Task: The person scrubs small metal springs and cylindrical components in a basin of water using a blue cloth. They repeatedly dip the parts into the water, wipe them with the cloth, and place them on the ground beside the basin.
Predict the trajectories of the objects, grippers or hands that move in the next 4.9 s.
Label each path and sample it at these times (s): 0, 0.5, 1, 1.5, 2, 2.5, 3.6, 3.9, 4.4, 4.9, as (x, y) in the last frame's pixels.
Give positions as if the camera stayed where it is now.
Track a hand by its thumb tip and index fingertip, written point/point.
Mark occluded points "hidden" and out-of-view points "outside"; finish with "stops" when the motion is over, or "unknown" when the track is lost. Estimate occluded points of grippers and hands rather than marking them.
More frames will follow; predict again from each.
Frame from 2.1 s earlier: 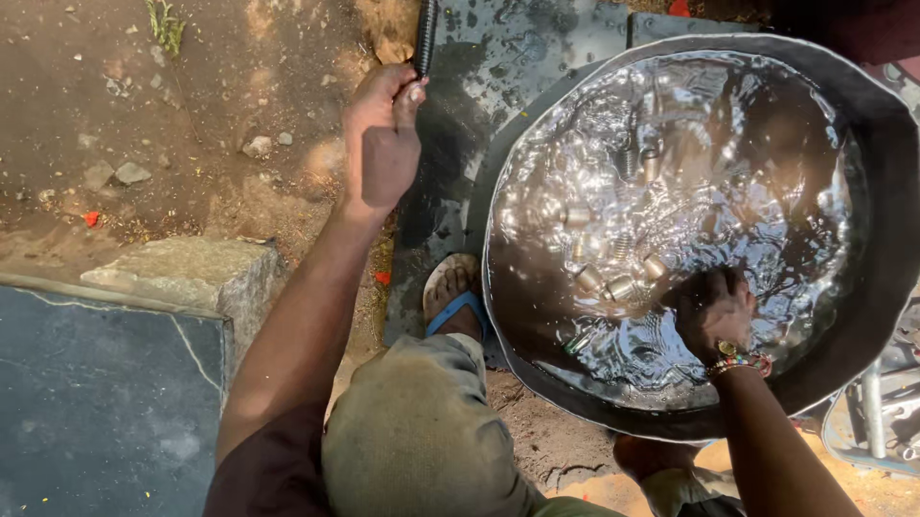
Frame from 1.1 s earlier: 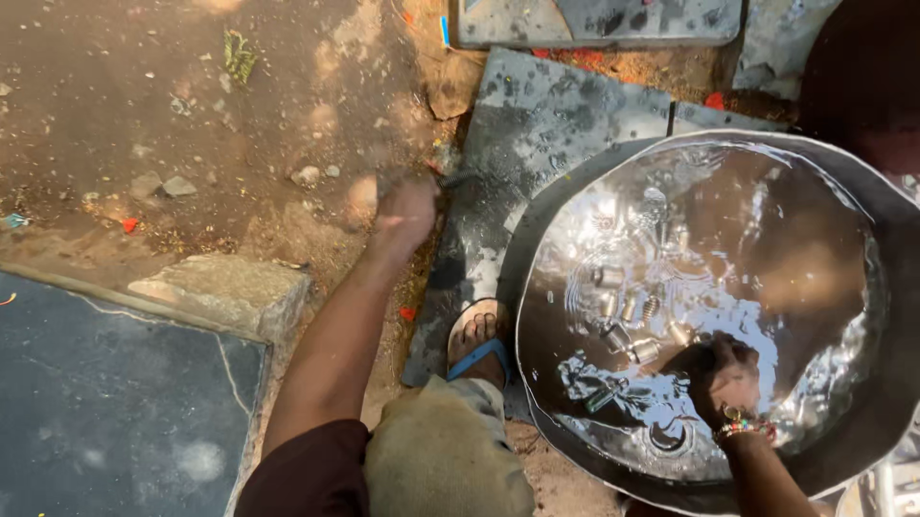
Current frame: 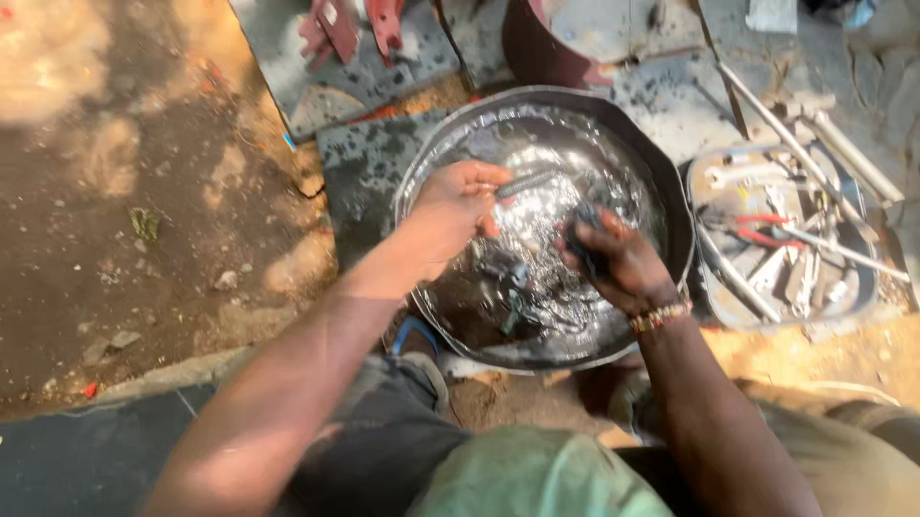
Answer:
small black coil spring with hooks: (523, 182) (627, 203) (606, 212) (589, 217) (583, 199) (577, 179) (560, 198) (579, 205) (662, 172) (693, 252)
blue cloth: (585, 238) (596, 177) (601, 195) (584, 201) (590, 203) (584, 205) (535, 256) (524, 268) stops
left hand: (495, 202)/(509, 182) (612, 214)/(608, 230) (601, 225)/(601, 235) (576, 227)/(569, 232) (585, 176)/(576, 168) (572, 164)/(576, 166) (552, 181)/(539, 175) (561, 189)/(548, 183) (533, 166)/(528, 171) (533, 171)/(532, 179)
right hand: (579, 231)/(573, 225) (646, 143)/(626, 155) (608, 187)/(601, 189) (596, 195)/(581, 199) (612, 198)/(600, 206) (607, 205)/(604, 201) (586, 239)/(596, 211) (591, 227)/(587, 231) (677, 205)/(668, 216) (705, 277)/(701, 269)

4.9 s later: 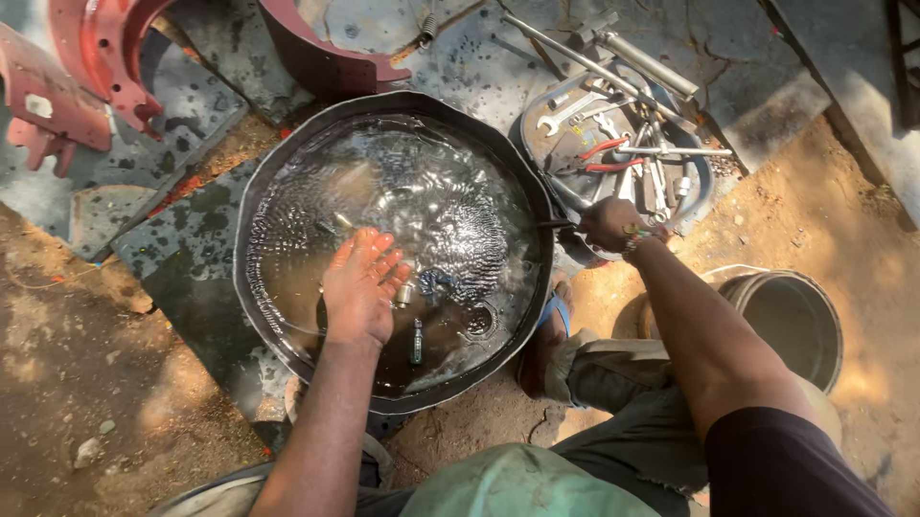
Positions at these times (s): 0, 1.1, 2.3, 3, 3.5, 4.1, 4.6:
small black coil spring with hooks: (558, 224) (473, 48) stops
steel coil spring with long hooks: hidden hidden hidden hidden hidden (350, 306) (360, 279)
blue cloth: (436, 281) (436, 281) hidden hidden hidden hidden (450, 268)
left hand: (364, 234)/(373, 235) (364, 259)/(364, 260) (392, 277)/(367, 257) (352, 238)/(307, 240) (358, 284)/(350, 260) (354, 320)/(345, 310) (371, 286)/(359, 271)
right hand: (581, 234)/(576, 228) (469, 179)/(469, 180) (478, 256)/(467, 240) (474, 274)/(457, 249) (479, 300)/(453, 277) (453, 287)/(443, 258) (446, 246)/(430, 242)

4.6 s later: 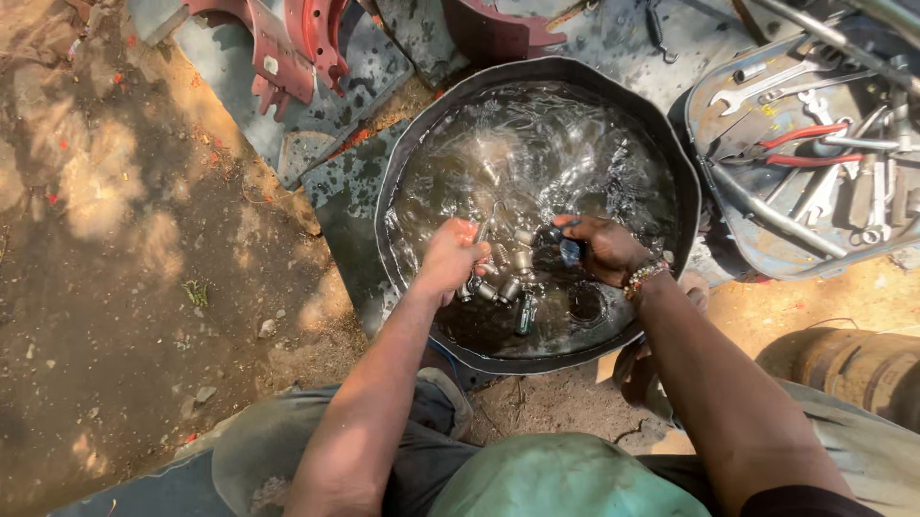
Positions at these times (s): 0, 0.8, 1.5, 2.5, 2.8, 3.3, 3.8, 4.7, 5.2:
steel coil spring with long hooks: (479, 238) (530, 246) (526, 207) (534, 228) (534, 214) (520, 209) (509, 224) (523, 195) (540, 163)
blue cloth: (569, 250) (546, 208) (527, 174) (550, 191) (566, 155) (575, 164) (588, 159) (550, 177) (557, 161)
left hand: (486, 247)/(480, 230) (530, 217)/(549, 224) (521, 211)/(523, 205) (532, 214)/(551, 257) (548, 219)/(544, 234) (521, 222)/(527, 220) (498, 198)/(530, 232) (509, 224)/(510, 225) (517, 207)/(512, 215)
right hand: (567, 228)/(554, 220) (562, 188)/(539, 191) (523, 136)/(526, 146) (530, 123)/(540, 181) (517, 150)/(546, 179) (536, 186)/(545, 183) (543, 164)/(549, 158) (531, 166)/(531, 164) (531, 153)/(523, 168)

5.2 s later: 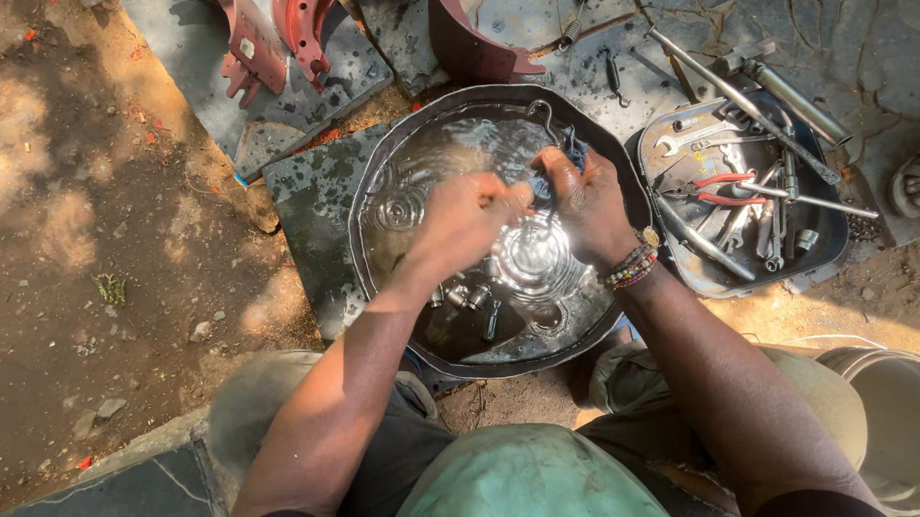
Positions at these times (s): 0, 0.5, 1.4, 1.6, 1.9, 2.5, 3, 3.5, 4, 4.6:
steel coil spring with long hooks: (546, 165) (521, 181) (498, 202) (463, 187) (471, 210) (471, 188) (462, 198) (453, 210) (461, 206) (452, 194)
blue cloth: (558, 167) (568, 168) (531, 167) (520, 198) (504, 227) (516, 215) (521, 221) (549, 194) (500, 218) (520, 182)
left hand: (524, 200)/(515, 210) (497, 156)/(504, 155) (477, 138)/(486, 157) (441, 127)/(450, 144) (424, 115)/(445, 157) (407, 130)/(450, 156) (410, 149)/(455, 187) (345, 121)/(402, 173) (362, 140)/(420, 174) (339, 133)/(399, 166)
right hand: (543, 154)/(531, 169) (587, 136)/(557, 152) (535, 166)/(505, 175) (515, 214)/(500, 195) (487, 223)/(494, 232) (492, 227)/(499, 207) (505, 211)/(502, 218) (543, 169)/(531, 176) (503, 206)/(501, 216) (523, 192)/(519, 179)

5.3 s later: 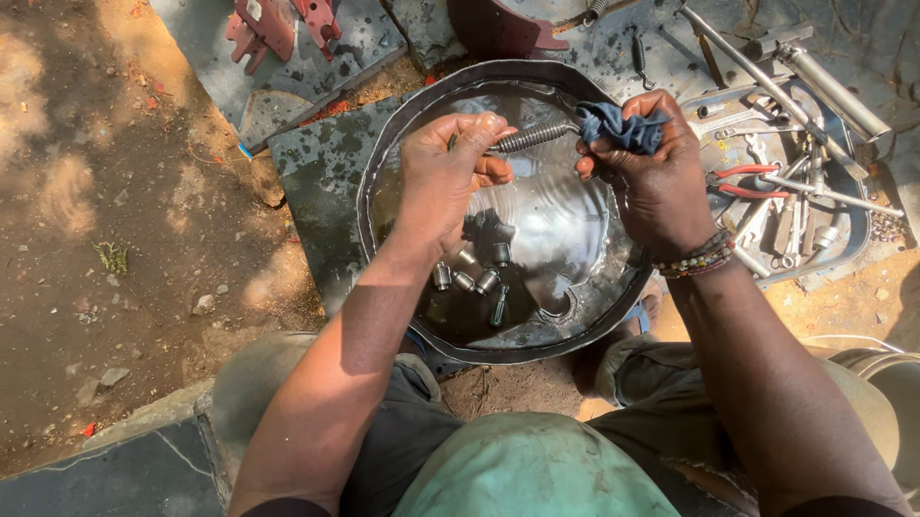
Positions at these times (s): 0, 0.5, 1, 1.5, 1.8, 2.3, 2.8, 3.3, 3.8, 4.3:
steel coil spring with long hooks: (530, 138) (548, 187) (539, 198) (531, 209) (527, 201) (521, 187) (523, 199) (518, 189) (535, 200) (506, 182)
blue cloth: (621, 128) (592, 145) (562, 165) (604, 126) (583, 154) (568, 140) (614, 131) (612, 140) (583, 172) (615, 152)
left hand: (491, 119)/(503, 131) (566, 194)/(571, 185) (556, 200)/(561, 189) (545, 179)/(555, 185) (564, 192)/(569, 203) (541, 190)/(533, 169) (541, 202)/(535, 185) (537, 195)/(530, 176) (548, 208)/(547, 191) (517, 164)/(525, 149)
right hand: (595, 151)/(624, 123) (570, 156)/(570, 136) (551, 183)/(545, 151) (601, 137)/(589, 108) (565, 141)/(563, 148) (595, 152)/(583, 137) (609, 132)/(618, 126) (631, 107)/(639, 112) (569, 176)/(597, 159) (638, 132)/(625, 127)

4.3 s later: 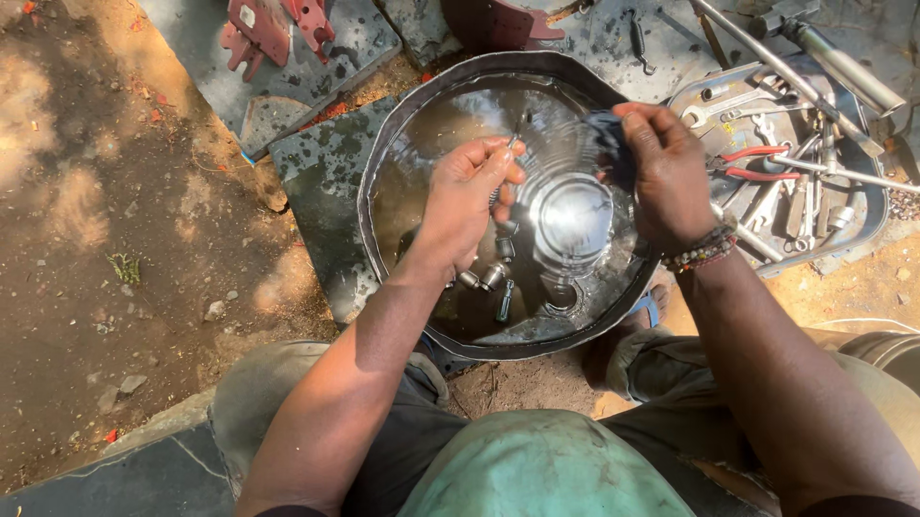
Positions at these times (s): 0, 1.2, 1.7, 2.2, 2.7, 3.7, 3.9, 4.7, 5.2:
steel coil spring with long hooks: (499, 180) (459, 143) (496, 163) (502, 146) (496, 161) (503, 177) (462, 176) (472, 173) (464, 189)
blue cloth: (609, 144) (544, 254) (549, 210) (553, 261) (560, 211) (574, 184) (578, 206) (535, 146) (452, 206)
left hand: (509, 161)/(517, 145) (445, 99)/(459, 105) (486, 123)/(485, 130) (468, 114)/(491, 106) (492, 116)/(476, 134) (484, 149)/(488, 153) (443, 147)/(449, 149) (439, 152)/(465, 151) (429, 160)/(473, 165)
right hand: (632, 122)/(619, 117) (516, 220)/(513, 212) (521, 203)/(541, 202) (540, 195)/(540, 212) (526, 204)/(558, 207) (563, 172)/(562, 184) (563, 202)/(572, 194) (526, 159)/(522, 146) (462, 212)/(457, 178)

